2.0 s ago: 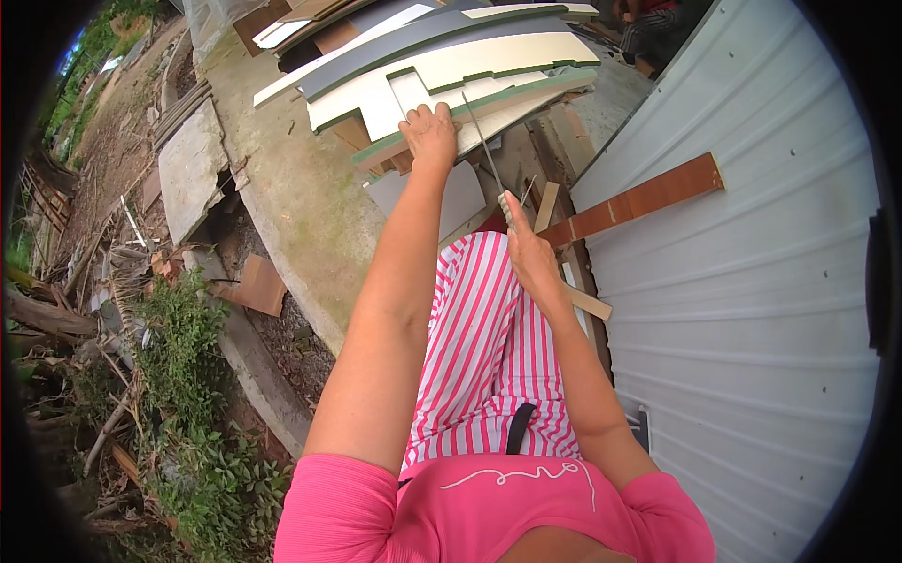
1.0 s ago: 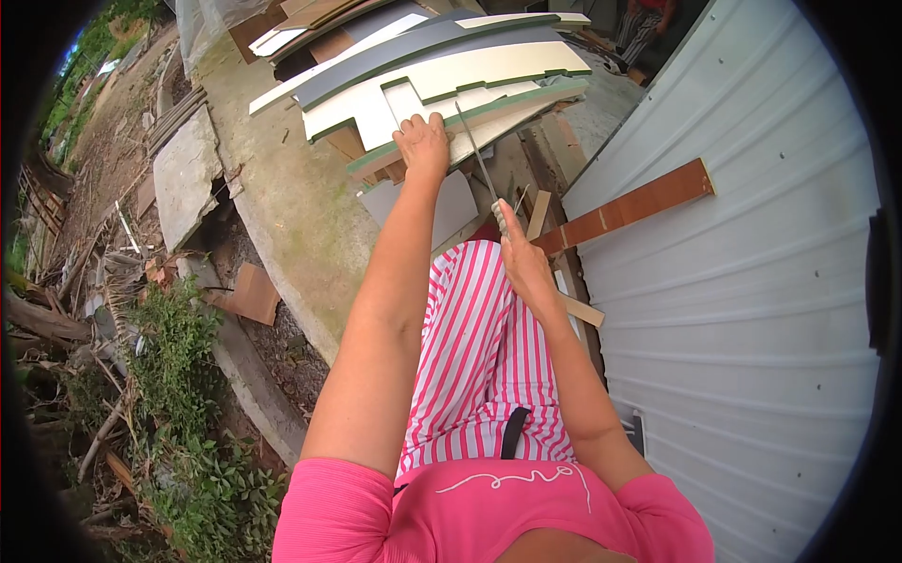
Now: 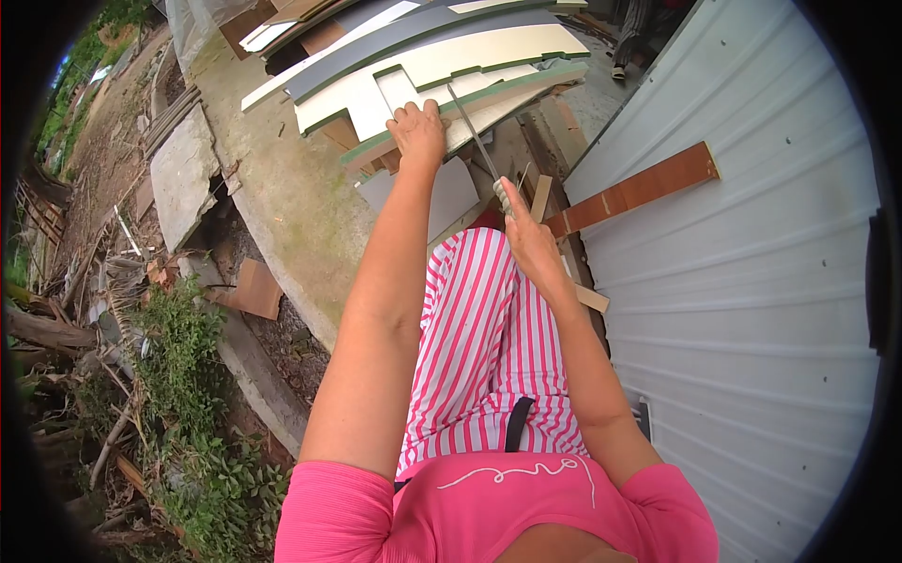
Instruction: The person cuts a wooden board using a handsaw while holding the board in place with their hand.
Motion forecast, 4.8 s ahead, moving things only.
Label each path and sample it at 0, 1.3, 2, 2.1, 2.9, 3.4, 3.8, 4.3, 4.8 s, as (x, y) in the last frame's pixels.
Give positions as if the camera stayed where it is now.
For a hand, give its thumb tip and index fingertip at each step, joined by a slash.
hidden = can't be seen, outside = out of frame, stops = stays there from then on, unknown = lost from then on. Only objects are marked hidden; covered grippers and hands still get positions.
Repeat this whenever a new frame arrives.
thin handsaw with grey wrapped handle: (488, 156) (469, 123) (471, 123) (471, 122) (470, 123) (491, 165) (478, 131) (464, 111) (499, 172)
right hand: (510, 220)/(512, 179) (489, 178)/(491, 138) (489, 180)/(490, 140) (489, 180)/(490, 140) (489, 181)/(491, 140) (512, 231)/(516, 189) (504, 190)/(503, 151) (488, 166)/(486, 129) (521, 237)/(525, 196)

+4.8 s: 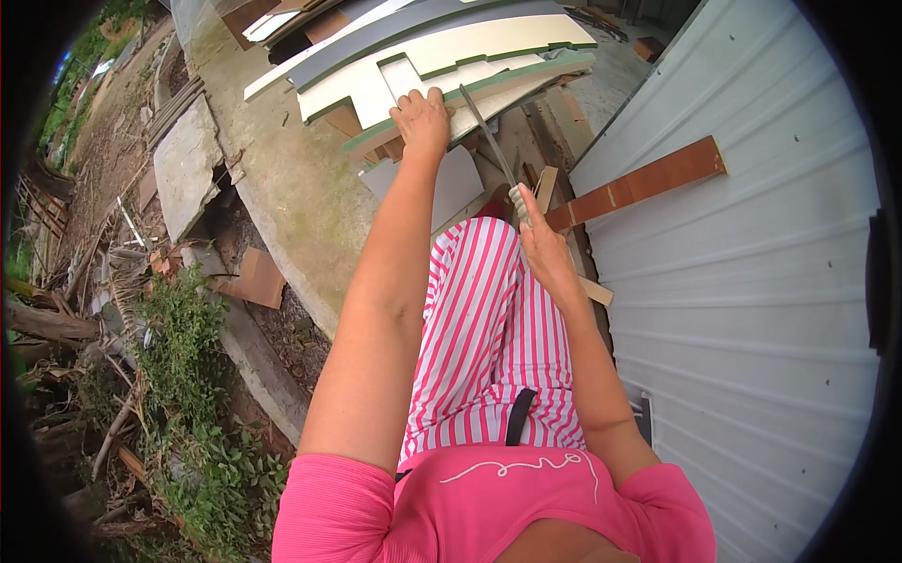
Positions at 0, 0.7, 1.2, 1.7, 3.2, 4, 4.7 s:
thin handsaw with grey wrapped handle: (503, 160) (525, 134) (496, 151) (470, 105) (497, 154) (455, 80) (507, 163)
right hand: (526, 226)/(530, 185) (538, 210)/(549, 170) (519, 218)/(521, 180) (494, 157)/(493, 122) (519, 218)/(523, 177) (477, 128)/(475, 95) (529, 230)/(532, 191)

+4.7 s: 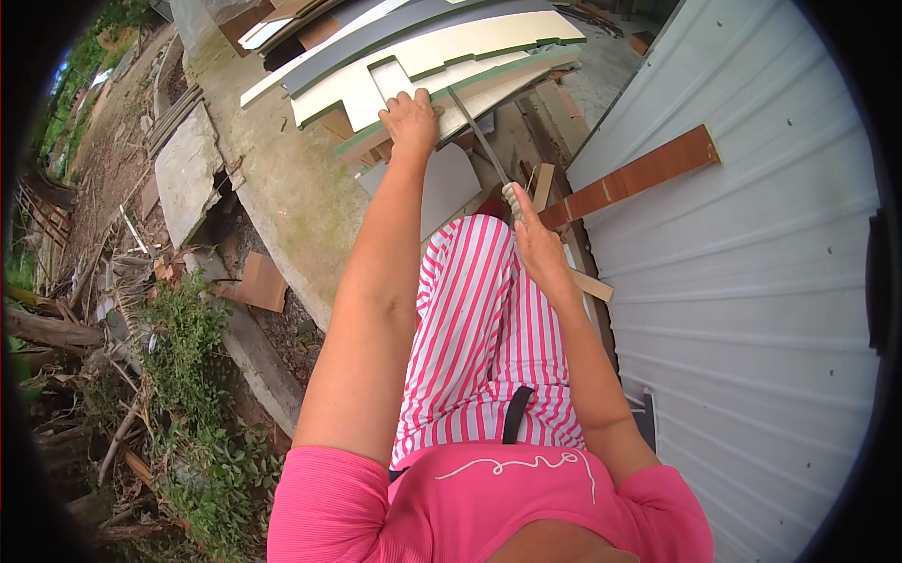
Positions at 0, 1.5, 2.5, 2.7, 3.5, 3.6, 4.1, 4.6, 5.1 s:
thin handsaw with grey wrapped handle: (495, 159) (467, 118) (466, 116) (453, 96) (458, 107) (466, 121) (489, 161) (490, 161) (477, 132)
right hand: (519, 225)/(521, 186) (485, 165)/(499, 166) (488, 165)/(498, 141) (473, 138)/(483, 123) (476, 153)/(485, 146) (484, 172)/(493, 163) (510, 223)/(517, 208) (511, 220)/(518, 202) (499, 185)/(508, 162)

